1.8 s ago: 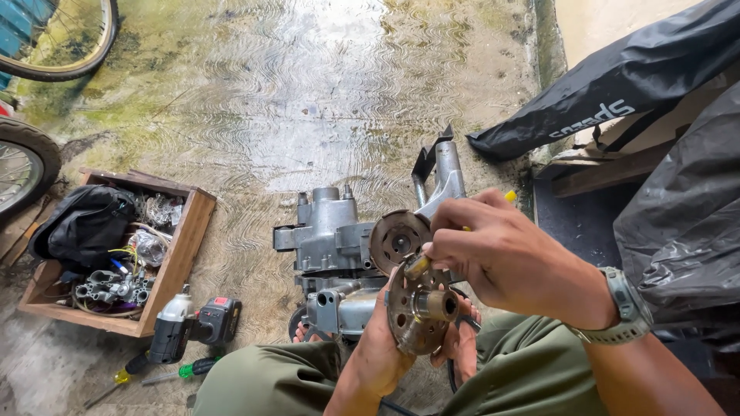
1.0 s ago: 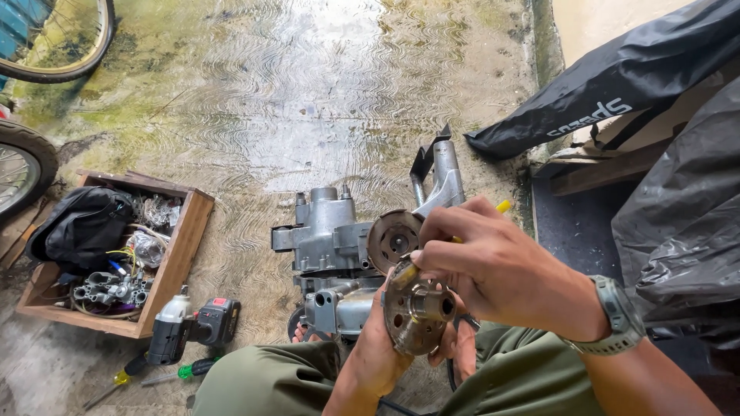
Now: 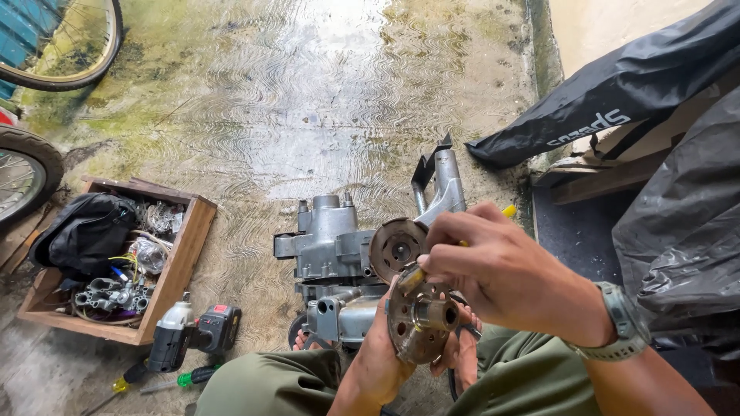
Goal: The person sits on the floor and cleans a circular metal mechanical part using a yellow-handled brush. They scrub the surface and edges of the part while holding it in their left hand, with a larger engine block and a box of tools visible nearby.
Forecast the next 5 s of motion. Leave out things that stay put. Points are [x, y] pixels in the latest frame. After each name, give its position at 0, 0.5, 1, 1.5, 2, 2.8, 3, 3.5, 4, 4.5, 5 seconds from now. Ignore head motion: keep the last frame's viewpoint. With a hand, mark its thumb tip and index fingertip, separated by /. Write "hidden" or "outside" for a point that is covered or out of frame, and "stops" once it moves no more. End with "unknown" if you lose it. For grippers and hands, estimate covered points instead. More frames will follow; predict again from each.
round perforated metal disc with hub: [421, 315] [423, 312] [426, 313] [426, 322] [422, 360] stops
yellow-handled brush: [460, 245] [457, 245] [454, 247] [454, 262] [458, 297] [460, 307] [460, 307] [462, 311] [461, 311] [464, 299] [467, 301]
left hand: [399, 279]/[472, 312] [397, 275]/[466, 305] [396, 274]/[468, 315] [398, 283]/[467, 323] [395, 325]/[471, 358] [397, 318]/[468, 367] [402, 332]/[460, 350] [405, 327]/[465, 364] [405, 327]/[461, 369] [393, 325]/[469, 358] [399, 323]/[471, 354]
right hand: [468, 265]/[439, 279] [451, 259]/[433, 273] [446, 261]/[429, 273] [436, 284]/[426, 288] [437, 317]/[437, 329] [439, 331]/[433, 332] [439, 332]/[431, 330] [439, 335]/[431, 336] [436, 334]/[428, 337] [439, 317]/[438, 325] [441, 322]/[445, 330]

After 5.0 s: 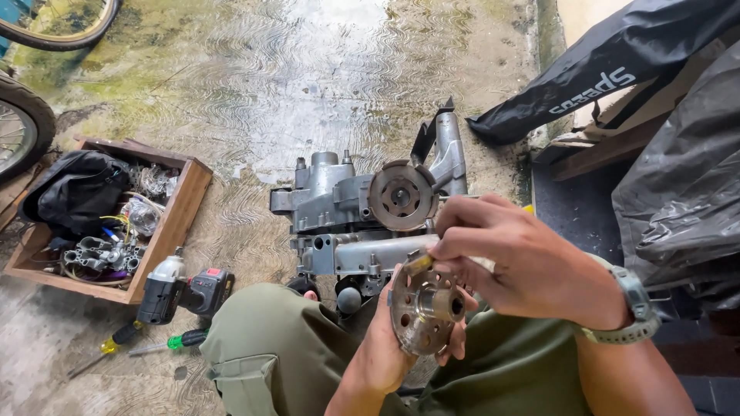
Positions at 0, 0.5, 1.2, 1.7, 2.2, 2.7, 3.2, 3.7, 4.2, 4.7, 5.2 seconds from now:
left hand: [397, 267]/[470, 302] [409, 267]/[466, 329] [410, 271]/[466, 315] [401, 267]/[472, 304] [408, 270]/[475, 300] [402, 266]/[466, 322] [401, 265]/[472, 304] [406, 270]/[469, 310] [401, 268]/[478, 305] [409, 274]/[467, 325] [401, 265]/[471, 299]

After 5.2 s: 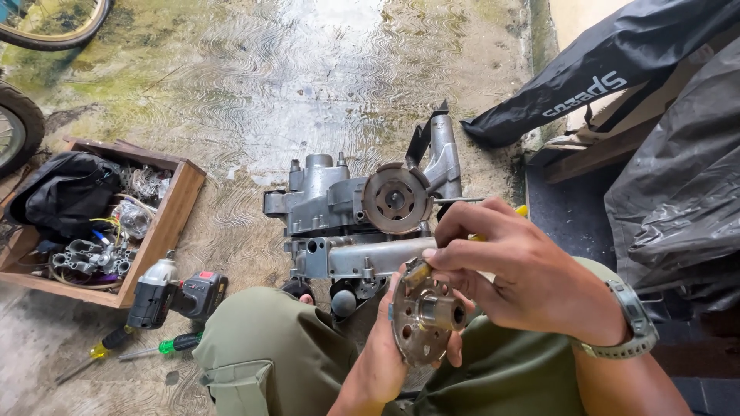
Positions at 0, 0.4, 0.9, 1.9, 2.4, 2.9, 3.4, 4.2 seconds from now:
left hand: [397, 270]/[467, 304] [404, 279]/[465, 306] [395, 274]/[473, 308] [397, 272]/[472, 312] [398, 276]/[475, 311] [403, 274]/[461, 340] [393, 281]/[461, 293] [400, 276]/[463, 338]

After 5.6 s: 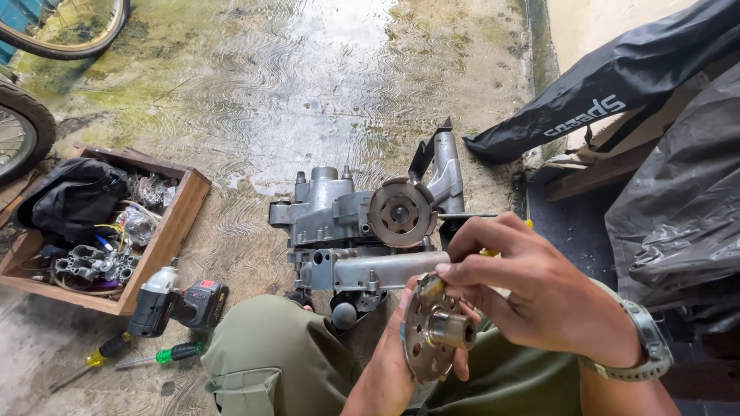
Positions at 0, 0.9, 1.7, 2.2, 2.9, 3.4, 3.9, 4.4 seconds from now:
round perforated metal disc with hub: [434, 329] [439, 328] [437, 324] [442, 319] [440, 316] [442, 313] [437, 317] [434, 314]
yellow-handled brush: [479, 257] [478, 261] [479, 264] [492, 252] [494, 245] [485, 248] [476, 255] [480, 247]
left hand: [416, 289]/[471, 309] [414, 280]/[484, 323] [411, 278]/[476, 327] [411, 280]/[479, 295] [405, 281]/[483, 298] [408, 287]/[475, 332] [401, 289]/[453, 263] [399, 286]/[456, 269]
right hand: [460, 281]/[444, 284] [453, 287]/[440, 283] [452, 290]/[439, 285] [461, 280]/[455, 274] [464, 272]/[455, 268] [454, 277]/[445, 269] [448, 281]/[436, 272] [452, 273]/[444, 267]

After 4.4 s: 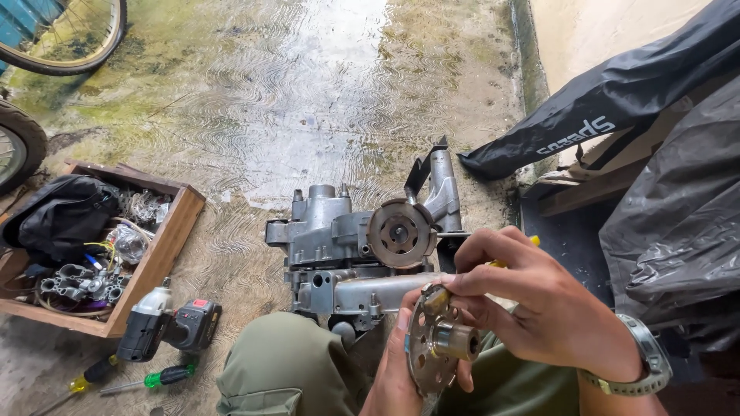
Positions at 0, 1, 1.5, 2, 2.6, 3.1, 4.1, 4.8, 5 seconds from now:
round perforated metal disc with hub: [438, 339] [410, 320] [401, 288] [395, 285] [402, 295] [413, 300] [425, 283] [432, 276] [437, 278]
yellow-handled brush: [484, 272] [458, 251] [439, 229] [419, 250] [447, 253] [465, 255] [485, 233] [498, 220] [500, 226]
left hand: [403, 310]/[458, 291] [405, 262]/[490, 283] [365, 234]/[435, 236] [374, 236]/[437, 256] [360, 235]/[443, 264] [382, 236]/[460, 271] [402, 223]/[471, 264] [404, 217]/[474, 243] [413, 219]/[476, 261]
right hand: [457, 298]/[449, 293] [429, 278]/[432, 278] [421, 253]/[427, 253] [410, 270]/[407, 264] [428, 273]/[409, 262] [456, 271]/[429, 252] [467, 254]/[447, 238] [479, 240]/[457, 226] [477, 248]/[459, 237]

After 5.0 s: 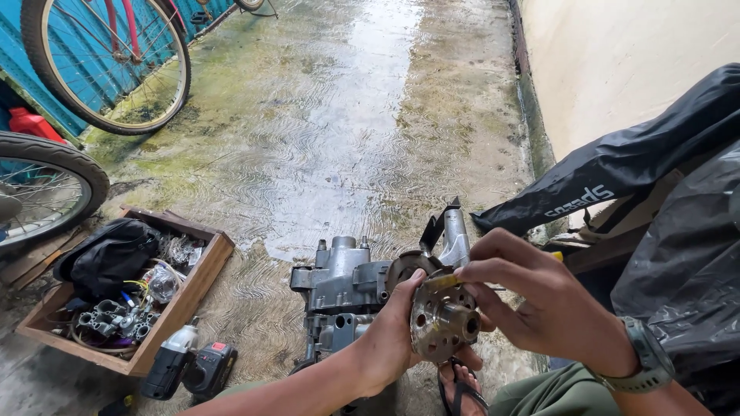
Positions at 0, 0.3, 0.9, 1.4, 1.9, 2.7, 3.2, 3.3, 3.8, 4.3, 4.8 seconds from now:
yellow-handled brush: [493, 270] [498, 268] [494, 274] [490, 274] [496, 267] [502, 268] [502, 274] [509, 269] [501, 279] stops
left hand: [423, 264]/[477, 305] [424, 269]/[479, 296] [422, 275]/[478, 296] [430, 276]/[481, 326] [429, 276]/[485, 295] [426, 272]/[483, 294] [429, 277]/[479, 325] [430, 277]/[485, 298] [430, 280]/[473, 321] [432, 278]/[475, 314] [434, 282]/[480, 310]
right hand: [475, 288]/[459, 278] [477, 288]/[461, 275] [474, 293]/[462, 286] [466, 291]/[465, 289] [473, 284]/[474, 283] [473, 286]/[473, 282] [472, 290]/[474, 289] [482, 281]/[484, 283] [469, 294]/[473, 295] [473, 293]/[482, 295] [478, 292]/[486, 294]

